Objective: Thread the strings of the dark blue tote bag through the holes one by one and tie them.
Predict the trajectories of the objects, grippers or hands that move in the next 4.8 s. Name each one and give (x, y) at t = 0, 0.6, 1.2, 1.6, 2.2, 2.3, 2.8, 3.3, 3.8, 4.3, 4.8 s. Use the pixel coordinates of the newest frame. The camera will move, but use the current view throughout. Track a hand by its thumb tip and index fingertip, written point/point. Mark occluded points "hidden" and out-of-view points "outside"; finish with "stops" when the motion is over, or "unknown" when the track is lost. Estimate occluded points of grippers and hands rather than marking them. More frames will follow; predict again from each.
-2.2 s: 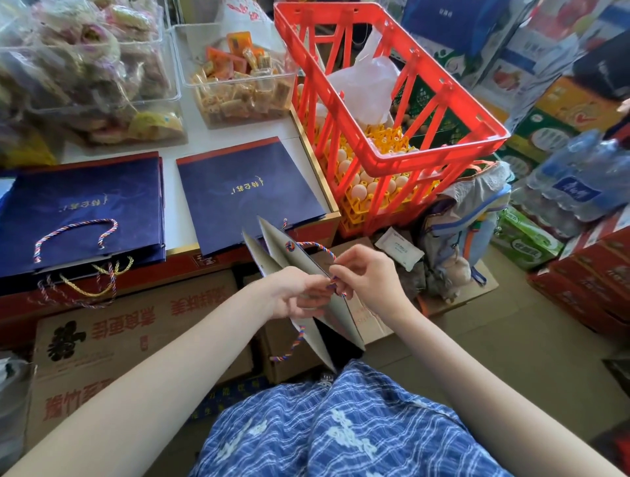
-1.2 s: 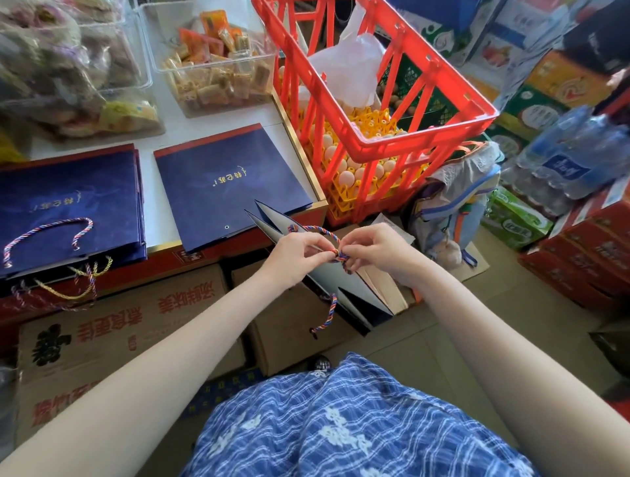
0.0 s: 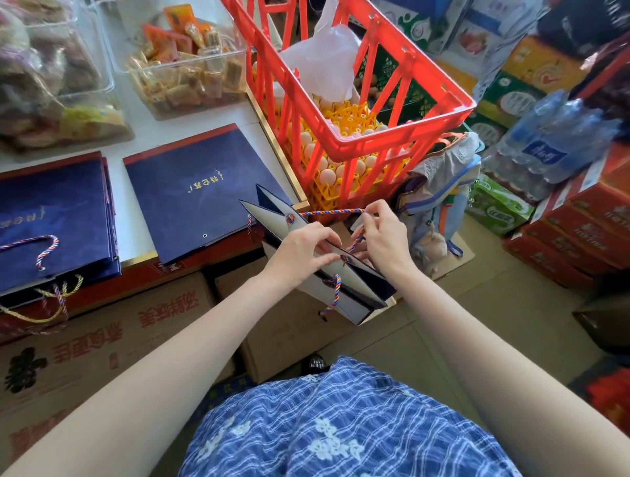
dark blue paper tote bag with cord handles: (320, 264) (325, 262) (324, 261) (320, 259) (328, 245) (328, 244) (335, 234) (333, 231) (333, 236) (330, 238) (328, 232)
left hand: (339, 257)/(339, 245) (339, 243)/(336, 242) (340, 231)/(341, 224) (351, 234)/(356, 249) (359, 221)/(358, 226) (357, 219)/(357, 225) (360, 199)/(363, 204) (349, 200)/(345, 198) (355, 200)/(348, 198) (360, 207)/(357, 206) (366, 195)/(358, 198)
right hand: (368, 213)/(363, 216) (374, 226)/(368, 231) (348, 248)/(347, 238) (359, 231)/(363, 234) (364, 232)/(368, 223) (365, 231)/(361, 224) (364, 198)/(366, 195) (359, 197)/(359, 195) (360, 204)/(360, 204) (361, 202)/(355, 199) (361, 208)/(364, 195)

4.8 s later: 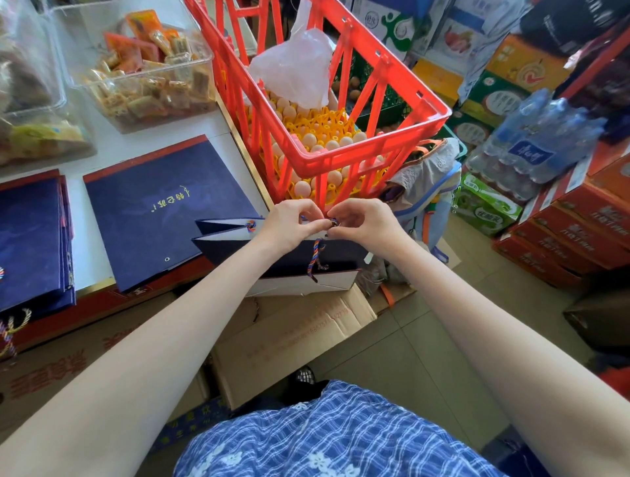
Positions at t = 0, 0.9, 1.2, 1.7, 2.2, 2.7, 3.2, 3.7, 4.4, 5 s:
dark blue paper tote bag with cord handles: (290, 258) (291, 260) (291, 258) (275, 267) (280, 259) (275, 259) (275, 256) (272, 256) (273, 252) (270, 250)
left hand: (329, 217)/(322, 220) (283, 194)/(294, 196) (282, 199)/(289, 208) (299, 218)/(306, 237) (315, 221)/(312, 229) (298, 219)/(297, 231) (298, 216)/(297, 215) (308, 226)/(308, 219) (317, 220)/(307, 215) (311, 220)/(308, 215)
right hand: (325, 232)/(328, 217) (326, 240)/(317, 225) (332, 261)/(321, 257) (315, 221)/(318, 220) (328, 213)/(326, 210) (307, 213)/(317, 203) (311, 216)/(305, 217) (312, 220)/(312, 211) (327, 207)/(318, 196) (302, 222)/(312, 235)

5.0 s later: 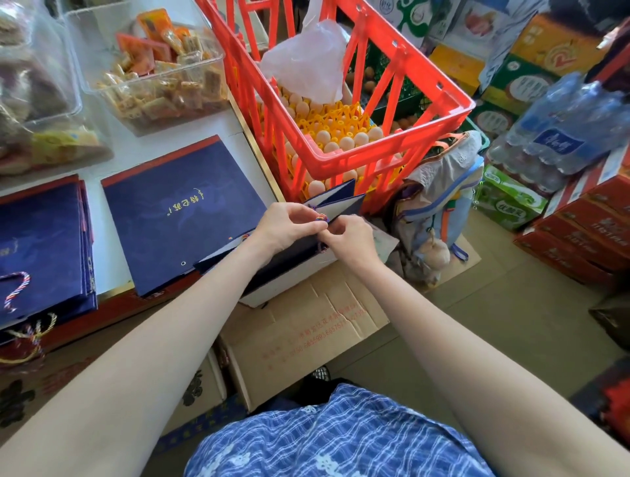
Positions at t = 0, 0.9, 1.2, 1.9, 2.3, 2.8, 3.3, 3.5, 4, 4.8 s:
dark blue paper tote bag with cord handles: (285, 256) (273, 258) (268, 252) (243, 286) (220, 287) (234, 316) (233, 321) (233, 321) (235, 318) (233, 293)
left hand: (327, 225)/(323, 220) (307, 241)/(305, 228) (246, 287)/(248, 275) (208, 267)/(206, 264) (179, 242)/(176, 247) (196, 253)/(190, 266) (196, 253)/(205, 258) (196, 254)/(205, 260) (196, 259)/(215, 259) (217, 279)/(222, 272)
right hand: (317, 226)/(328, 240) (321, 241)/(333, 259) (322, 215)/(337, 222) (272, 246)/(295, 225) (238, 122)/(221, 112) (230, 251)/(227, 251) (221, 255)/(228, 247) (219, 256)/(225, 249) (216, 264)/(218, 236) (221, 275)/(237, 279)

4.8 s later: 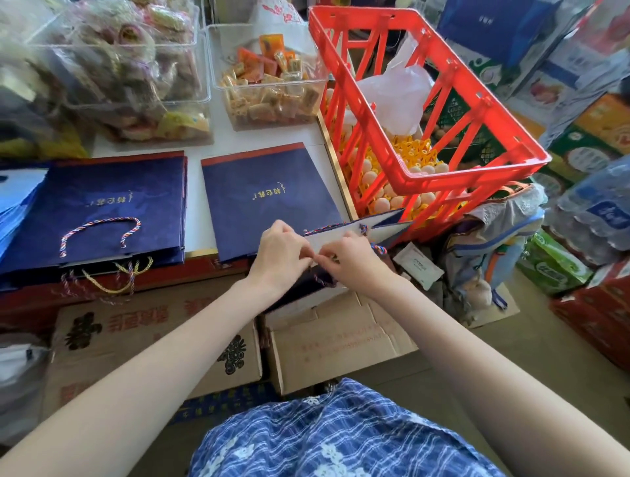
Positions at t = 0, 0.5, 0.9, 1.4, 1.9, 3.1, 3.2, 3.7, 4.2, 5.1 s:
dark blue paper tote bag with cord handles: (320, 270) (310, 266) (314, 269) (310, 262) (312, 258) (313, 241) (312, 242) (313, 250) (296, 249) (259, 319)
left hand: (312, 254)/(314, 251) (280, 242)/(280, 260) (289, 244)/(288, 254) (277, 235)/(276, 238) (278, 241)/(287, 239) (292, 267)/(283, 268) (293, 257)/(289, 259) (288, 246)/(298, 249) (275, 234)/(280, 239) (250, 240)/(240, 239)
right hand: (315, 252)/(323, 260) (291, 240)/(290, 250) (295, 244)/(301, 238) (294, 238)/(287, 241) (286, 246)/(280, 240) (312, 234)/(315, 204) (311, 231)/(317, 206) (318, 242)/(330, 233) (319, 242)/(322, 219) (275, 229)/(282, 228)

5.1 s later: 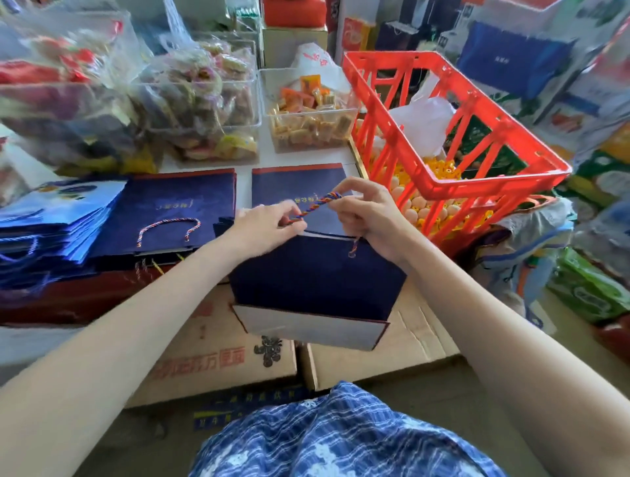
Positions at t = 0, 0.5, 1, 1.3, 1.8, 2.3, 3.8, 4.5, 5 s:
dark blue paper tote bag with cord handles: (313, 280) (252, 344) (251, 319) (201, 188) (166, 215) (176, 218) (163, 214) stops
dark blue paper tote bag with cord handles: (297, 192) (297, 192) (297, 192) (297, 192) (297, 192) (297, 192) (305, 202) (298, 220) (309, 236)
left hand: (304, 221)/(294, 222) (218, 225)/(212, 247) (195, 220)/(201, 234) (71, 92)/(76, 118) (110, 260)/(109, 240) (132, 251)/(117, 247) (276, 255)/(276, 245) (273, 228)/(276, 225) (286, 200)/(289, 207)
right hand: (329, 206)/(336, 202) (253, 250)/(270, 252) (253, 282)/(277, 261) (190, 142)/(193, 114) (188, 244)/(210, 219) (187, 240)/(220, 234) (322, 237)/(335, 236) (336, 228)/(337, 236) (382, 89)/(381, 88)

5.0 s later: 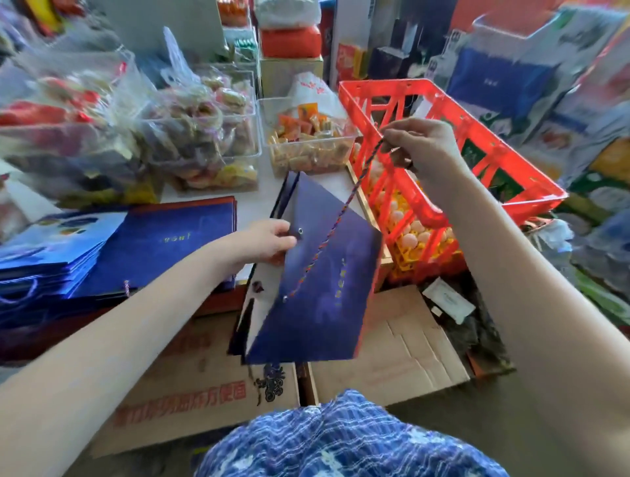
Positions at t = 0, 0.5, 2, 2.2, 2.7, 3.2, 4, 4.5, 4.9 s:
dark blue paper tote bag with cord handles: (313, 270) (335, 340) (390, 292) (381, 292) (364, 282) (339, 293) (316, 311) (296, 304) (312, 279)
left hand: (291, 239)/(294, 247) (315, 243)/(315, 245) (356, 236)/(351, 239) (358, 235)/(355, 237) (345, 261)/(349, 256) (355, 282)/(355, 272) (356, 298)/(348, 291) (334, 299)/(334, 296) (330, 297)/(334, 297)
right hand: (382, 134)/(381, 135) (394, 217)/(385, 216) (364, 252)/(376, 266) (361, 247)/(371, 264) (348, 255)/(362, 252) (353, 261)/(347, 269) (348, 286)/(354, 294) (337, 282)/(345, 289) (349, 271)/(357, 257)

